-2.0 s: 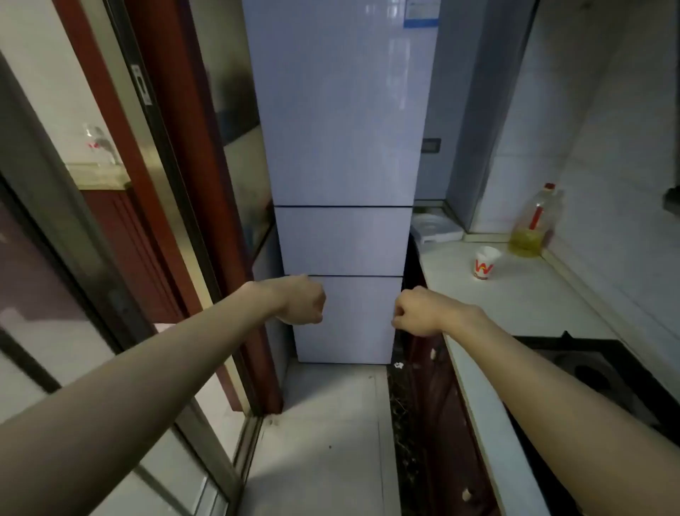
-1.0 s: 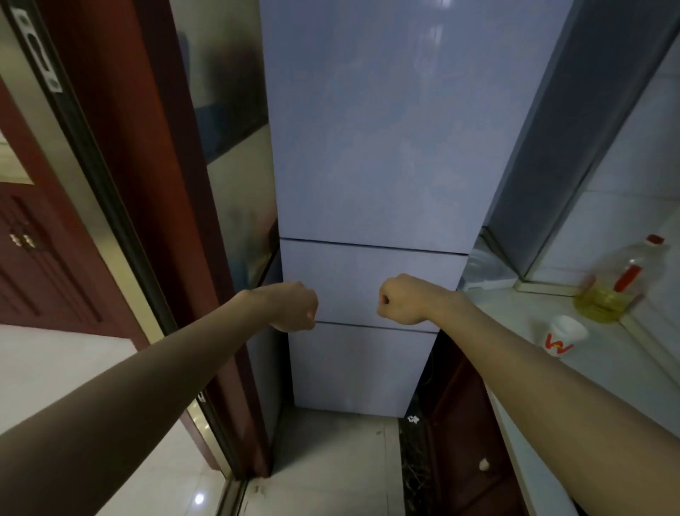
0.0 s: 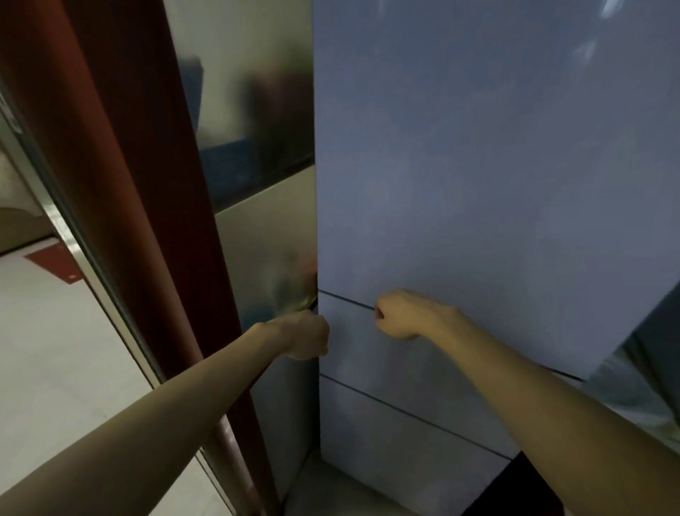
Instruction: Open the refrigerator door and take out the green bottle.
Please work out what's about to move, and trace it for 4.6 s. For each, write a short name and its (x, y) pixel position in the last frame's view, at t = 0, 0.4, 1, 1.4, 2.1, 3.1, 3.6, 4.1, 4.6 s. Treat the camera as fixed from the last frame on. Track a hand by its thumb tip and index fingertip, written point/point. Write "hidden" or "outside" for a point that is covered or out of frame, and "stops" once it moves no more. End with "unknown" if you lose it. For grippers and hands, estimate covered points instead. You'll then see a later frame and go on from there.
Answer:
upper refrigerator door: (483, 160) (483, 160) (420, 169) (439, 179) (508, 199) (654, 246) stops
left hand: (322, 341)/(307, 347) (323, 299)/(322, 285) (318, 276)/(323, 252) (304, 274)/(315, 257) (269, 416)/(279, 431) outside outside/(438, 514) (391, 317)/(385, 316) (391, 254)/(383, 257)
right hand: (386, 315)/(387, 320) (336, 262)/(331, 253) (320, 235)/(322, 216) (300, 238)/(314, 239) (268, 386)/(284, 391) outside outside (461, 350)/(476, 357) (459, 269)/(471, 278)

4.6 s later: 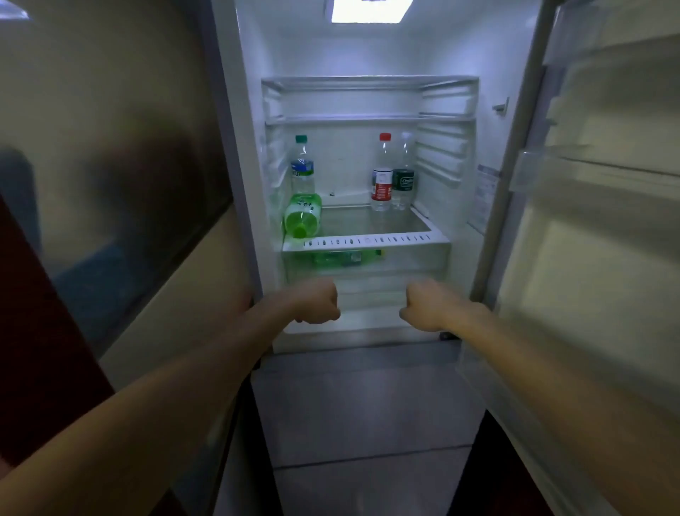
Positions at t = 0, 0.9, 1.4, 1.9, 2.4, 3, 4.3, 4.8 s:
large green tea bottle: (303, 215) (303, 215) (309, 213) (327, 202) (328, 223) (332, 282) outside outside
green bottle cap: hidden hidden hidden (329, 175) (318, 169) (320, 220) outside outside
left hand: (333, 313)/(323, 318) (311, 240)/(303, 217) (305, 232)/(312, 220) (335, 184)/(326, 170) (332, 172)/(324, 173) (333, 218)/(326, 223) outside outside
right hand: (404, 307)/(419, 312) (368, 244)/(377, 246) (368, 237)/(378, 237) (367, 236)/(378, 239) (374, 247)/(382, 247) (392, 280)/(406, 287) outside outside

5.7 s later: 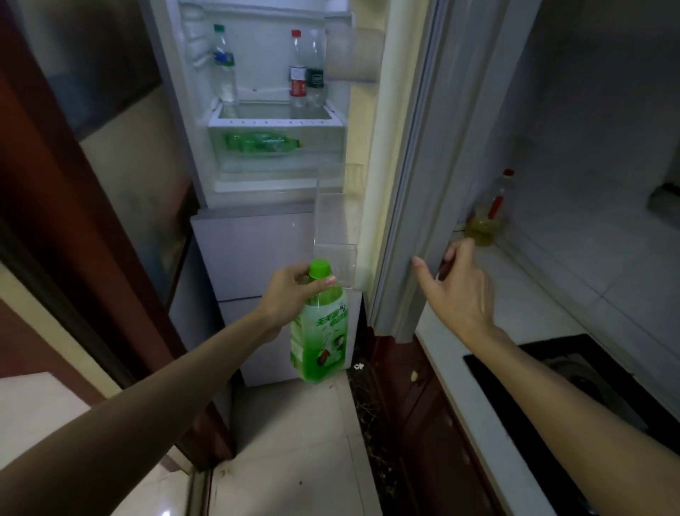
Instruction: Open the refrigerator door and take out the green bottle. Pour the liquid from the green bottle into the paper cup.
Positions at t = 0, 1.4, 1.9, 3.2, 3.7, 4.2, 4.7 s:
upper refrigerator door: (414, 149) (271, 101) (288, 107) (312, 142) stops
large green tea bottle: (320, 328) (196, 265) (233, 241) (375, 239) (416, 238) (426, 232) (423, 234)
green bottle cap: (320, 268) (183, 221) (227, 205) (389, 212) (426, 215) (435, 216) (435, 221)
left hand: (332, 279)/(333, 275) (200, 223)/(192, 234) (236, 209)/(234, 212) (391, 221)/(392, 218) (429, 226)/(430, 220) (438, 223)/(440, 218) (437, 227)/(439, 223)
right hand: (417, 257)/(448, 259) (214, 179)/(193, 162) (258, 178)/(252, 168) (430, 256)/(435, 260) (461, 272)/(474, 271) (445, 261)/(471, 267) (442, 250)/(464, 261)

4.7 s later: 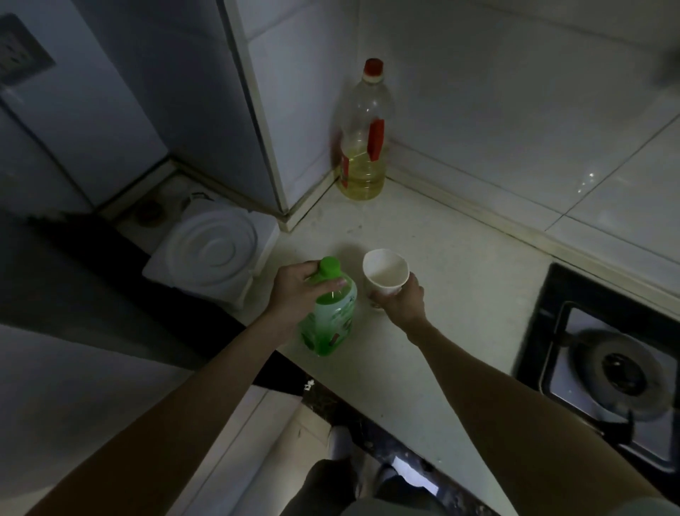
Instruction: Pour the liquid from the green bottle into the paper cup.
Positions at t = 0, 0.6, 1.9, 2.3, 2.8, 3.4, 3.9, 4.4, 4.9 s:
large green tea bottle: (328, 312) (454, 336) outside outside outside hidden outside outside outside
white paper cup with red logo: (385, 277) (523, 324) hidden hidden hidden hidden hidden outside outside
green bottle cap: (329, 267) (481, 295) outside hidden hidden hidden hidden outside outside
left hand: (343, 283)/(339, 265) (487, 321)/(486, 299) unknown
right hand: (363, 293)/(395, 274) (494, 332)/(530, 319) unknown

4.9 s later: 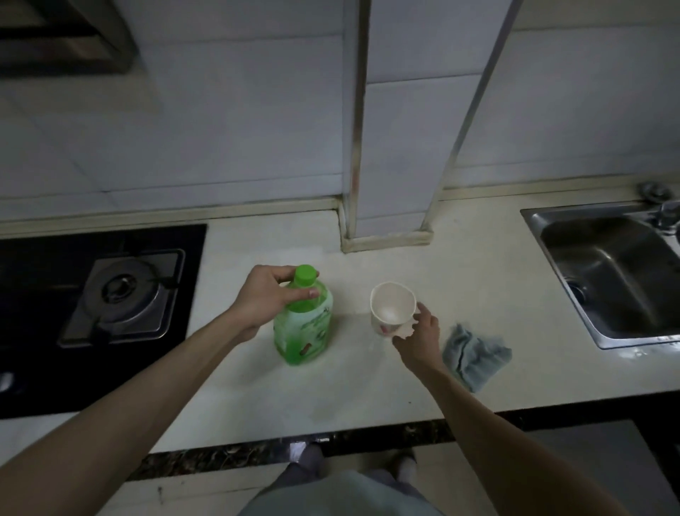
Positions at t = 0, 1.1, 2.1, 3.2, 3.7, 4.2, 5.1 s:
large green tea bottle: (304, 320) (293, 274) (336, 287) (327, 293) (328, 304) (328, 311) (321, 322)
green bottle cap: (306, 275) (300, 211) hidden (398, 234) (401, 258) (401, 265) (426, 301)
left hand: (319, 292)/(316, 275) (320, 311)/(283, 248) (316, 323)/(349, 265) (316, 325)/(336, 273) (317, 334)/(336, 283) (318, 342)/(335, 292) (322, 349)/(328, 300)
right hand: (395, 341)/(415, 309) (277, 204)/(303, 201) (403, 196)/(394, 223) (389, 239)/(400, 235) (392, 276)/(391, 250) (398, 280)/(390, 259) (420, 302)/(421, 296)

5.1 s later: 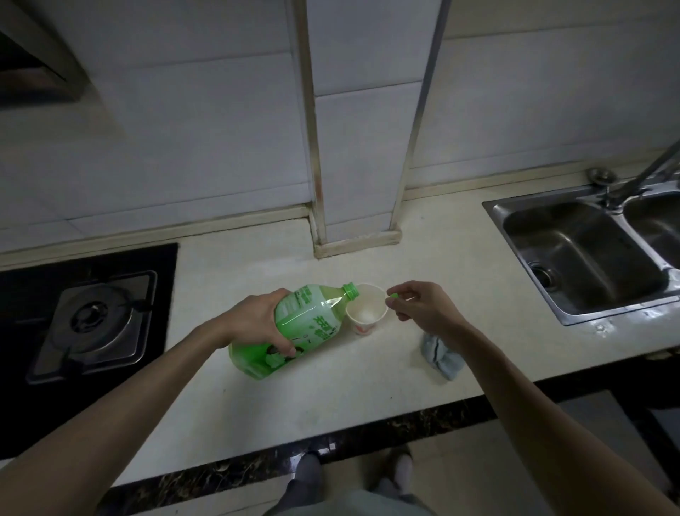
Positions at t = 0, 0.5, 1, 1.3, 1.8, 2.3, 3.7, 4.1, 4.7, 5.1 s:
green bottle cap: (393, 298) (400, 311) stops
right hand: (388, 299)/(389, 294) (397, 312)/(397, 306) stops

